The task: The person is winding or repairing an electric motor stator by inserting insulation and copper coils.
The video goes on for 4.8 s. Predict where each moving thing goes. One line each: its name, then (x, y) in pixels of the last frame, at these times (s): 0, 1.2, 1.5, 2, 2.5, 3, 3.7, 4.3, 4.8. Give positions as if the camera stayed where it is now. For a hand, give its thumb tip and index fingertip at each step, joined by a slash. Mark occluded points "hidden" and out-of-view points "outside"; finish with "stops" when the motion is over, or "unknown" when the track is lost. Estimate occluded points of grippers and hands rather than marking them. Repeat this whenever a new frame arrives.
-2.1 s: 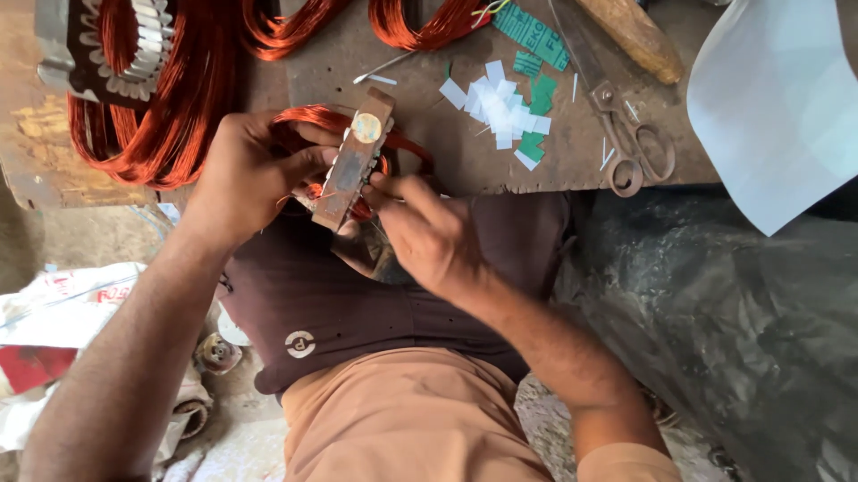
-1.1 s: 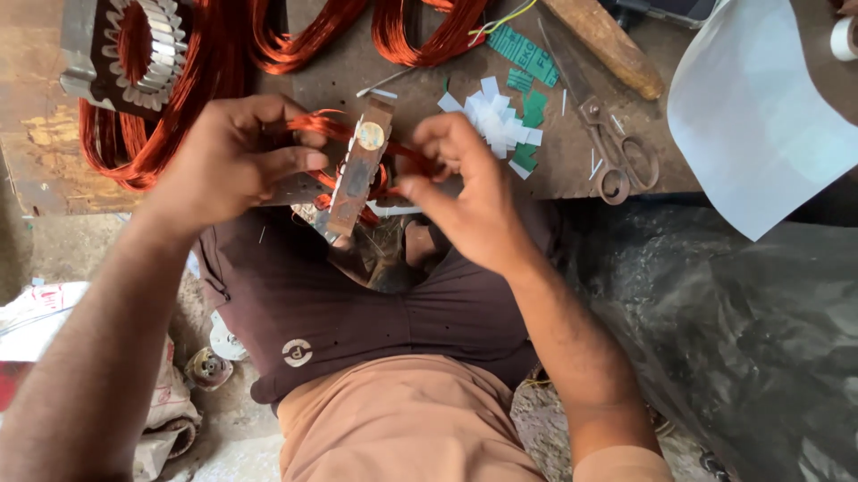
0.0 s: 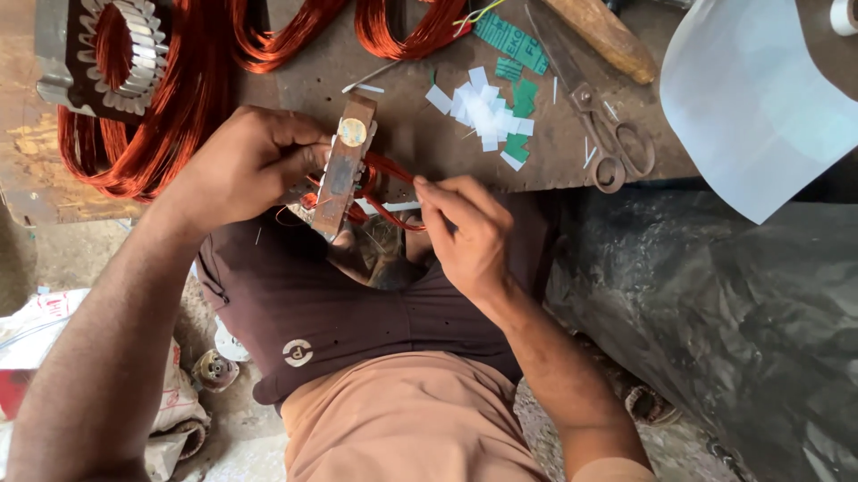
small rusty stator core: (343, 166) (345, 168) (345, 169) (344, 175) (343, 171) (347, 166) (339, 175) (320, 185) (332, 184)
small copper wire coil: (391, 190) (377, 184) (375, 185) (400, 197) (374, 170) (395, 201) (404, 203) (399, 183) (386, 169)
left hand: (325, 159)/(334, 150) (325, 155)/(324, 141) (328, 144)/(333, 126) (335, 145)/(366, 105) (324, 166)/(312, 155) (327, 146)/(336, 127) (374, 173)/(380, 125) (357, 162)/(346, 112) (361, 170)/(360, 123)
right hand: (423, 197)/(421, 179) (388, 166)/(381, 151) (387, 172)/(380, 158) (432, 182)/(426, 169) (385, 213)/(374, 201) (429, 229)/(426, 219) (454, 230)/(443, 231) (471, 236)/(454, 215) (456, 182)/(436, 149)

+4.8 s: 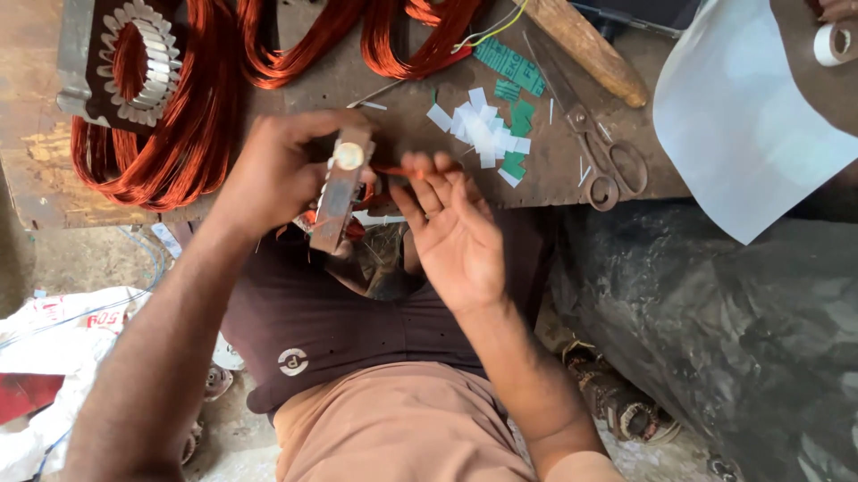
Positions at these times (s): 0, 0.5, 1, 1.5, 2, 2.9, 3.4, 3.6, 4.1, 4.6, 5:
small rusty stator core: (339, 189) (353, 189) (360, 176) (364, 172) (368, 168) (366, 169) (364, 169) (364, 169) (360, 167) (356, 171) (366, 171)
small copper wire coil: (393, 174) (378, 199) (381, 184) (388, 172) (392, 173) (379, 170) (373, 162) (372, 159) (363, 162) stops
left hand: (367, 175)/(367, 129) (369, 171)/(398, 139) (341, 171)/(339, 140) (344, 164)/(351, 162) (348, 181)/(368, 177) (336, 178)/(355, 166) (334, 176)/(352, 162) (331, 175)/(346, 163) (335, 170)/(339, 159) (317, 173)/(324, 168) (334, 178)/(351, 172)
right hand: (461, 187)/(441, 155) (381, 234)/(377, 223) (379, 215)/(375, 201) (380, 204)/(375, 186) (384, 201)/(382, 193) (379, 202)/(379, 188) stops

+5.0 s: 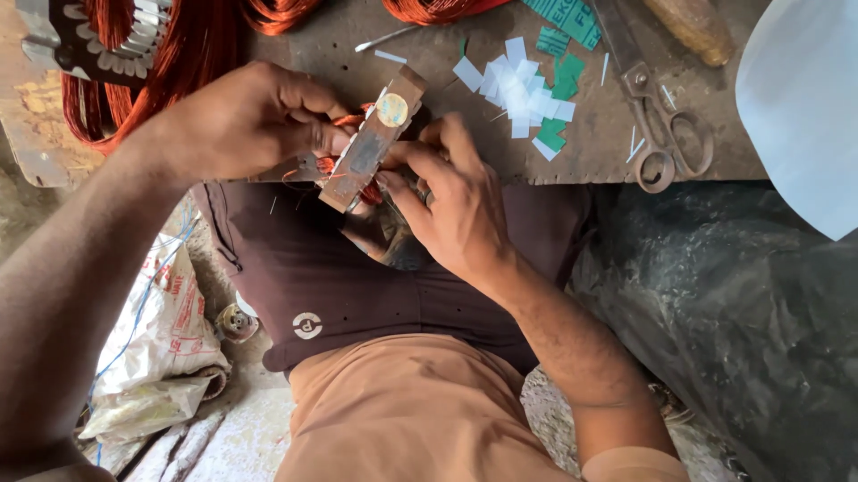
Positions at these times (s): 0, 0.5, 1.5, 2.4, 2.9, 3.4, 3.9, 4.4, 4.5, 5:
small rusty stator core: (373, 139) (366, 139) (386, 152) (363, 140) (376, 147) stops
small copper wire coil: (367, 133) (374, 142) (370, 126) (383, 141) (387, 142) (387, 142) (387, 142) (387, 142) (387, 142) (377, 127)
small white insulation paper piece: hidden hidden hidden (518, 123) (458, 228) (432, 267) (414, 204) (377, 183) stops
left hand: (338, 146)/(359, 138) (343, 149)/(368, 102) (349, 150)/(390, 100) (319, 147)/(383, 98) (391, 244)/(379, 220) (421, 273)/(425, 254) (251, 192)/(259, 199) (331, 108)/(328, 104) (346, 119)/(344, 107) (347, 142)/(368, 113)
right hand: (384, 178)/(392, 159) (383, 181)/(394, 168) (403, 191)/(389, 189) (498, 156)/(516, 127) (478, 233)/(483, 215) (438, 274)/(446, 258) (425, 230)/(425, 214) (391, 188)/(391, 175) (391, 186)/(392, 174) (389, 180)/(390, 169)

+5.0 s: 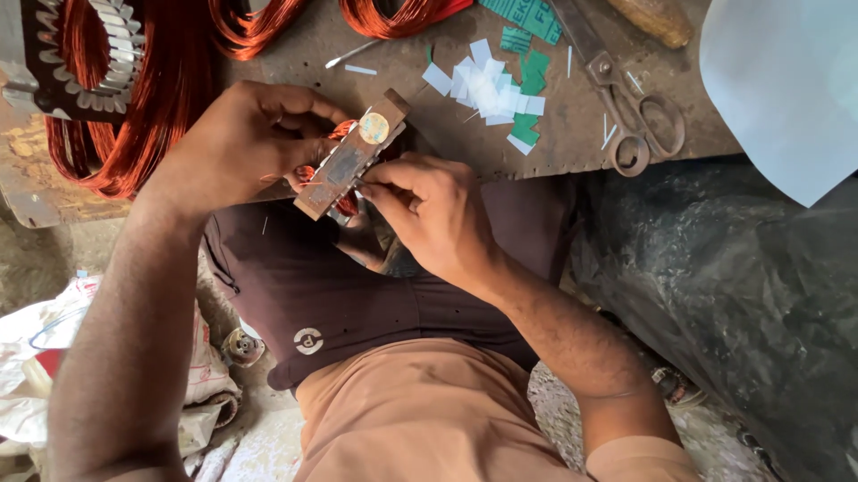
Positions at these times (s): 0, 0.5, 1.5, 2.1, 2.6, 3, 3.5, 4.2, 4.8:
small copper wire coil: (351, 138) (352, 138) (346, 145) (349, 143) (350, 145) (353, 146) (350, 146) (368, 153) (359, 153)
left hand: (327, 155)/(345, 126) (325, 155)/(351, 125) (325, 157)/(344, 115) (335, 156)/(352, 132) (317, 155)/(346, 128) (328, 157)/(350, 129) (322, 158)/(349, 120) (319, 159)/(328, 54) (318, 172)/(325, 57)
right hand: (371, 189)/(370, 178) (375, 189)/(375, 179) (372, 193)/(377, 180) (370, 191)/(372, 183) (371, 191)/(365, 180) (370, 190)/(367, 186) (372, 191)/(374, 170) (357, 163)/(384, 126) (372, 156)/(370, 124)

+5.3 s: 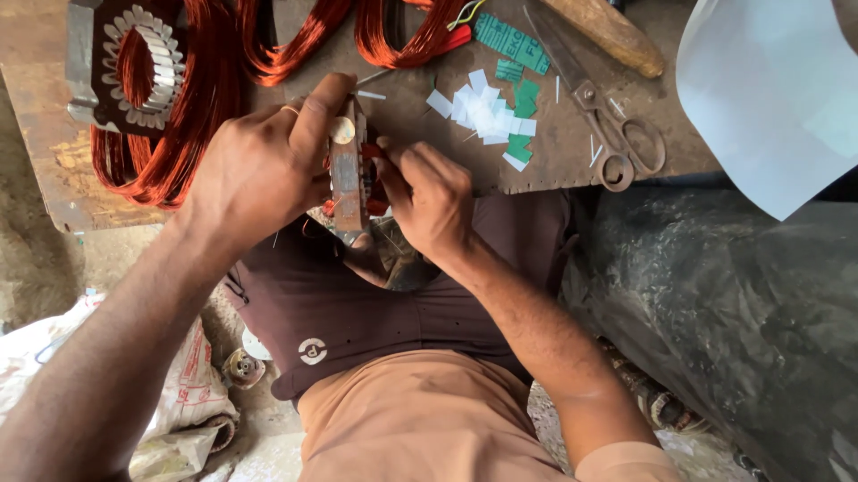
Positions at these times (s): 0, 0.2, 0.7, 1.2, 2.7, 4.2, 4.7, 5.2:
small copper wire coil: (371, 155) (370, 158) (368, 162) (369, 155) (374, 161) (350, 167) stops
left hand: (322, 164)/(335, 71) (323, 161)/(336, 73) (319, 162)/(322, 56) (319, 154)/(336, 89) (327, 147)/(341, 99) (320, 147)/(339, 166) (333, 149)/(332, 188) (335, 143)/(339, 176)
right hand: (381, 161)/(385, 150) (374, 161)/(382, 138) (406, 191)/(388, 181) (373, 168)/(376, 140) (381, 152)/(379, 138) (375, 180)/(391, 142) (371, 174)/(381, 175) (386, 190)/(380, 190)

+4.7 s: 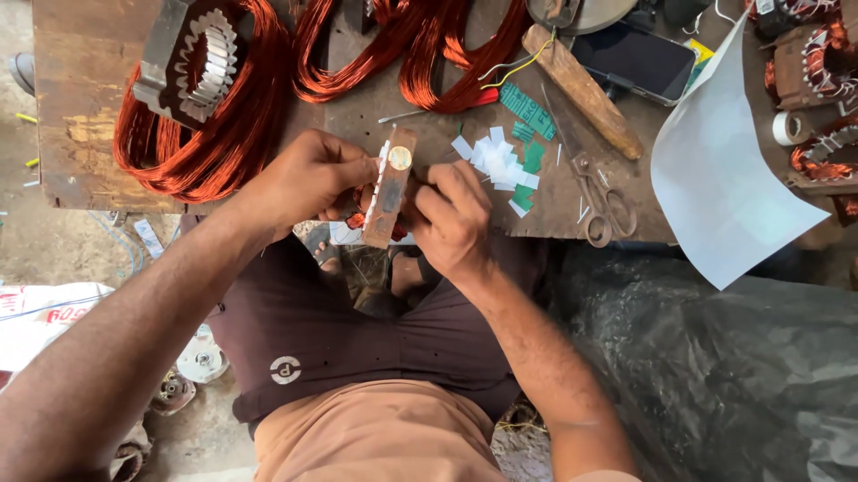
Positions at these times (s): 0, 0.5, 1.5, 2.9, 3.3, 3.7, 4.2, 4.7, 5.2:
small copper wire coil: (390, 190) (385, 190) (389, 185) (400, 189) (399, 184) (403, 186) (405, 190) stops
left hand: (378, 166)/(368, 200) (377, 162)/(372, 191) (373, 188)/(384, 176) (363, 184)/(374, 166) (365, 164)/(364, 163) (373, 171)/(395, 132) (368, 165)/(393, 130) (367, 177)/(375, 190) (371, 203)/(390, 194)
right hand: (407, 194)/(418, 196) (414, 211)/(412, 209) (412, 198)/(419, 182) (403, 198)/(407, 177) (400, 198)/(412, 188) (401, 199)/(411, 185) (405, 190)/(403, 188) (433, 195)/(415, 178) (418, 214)/(423, 180)

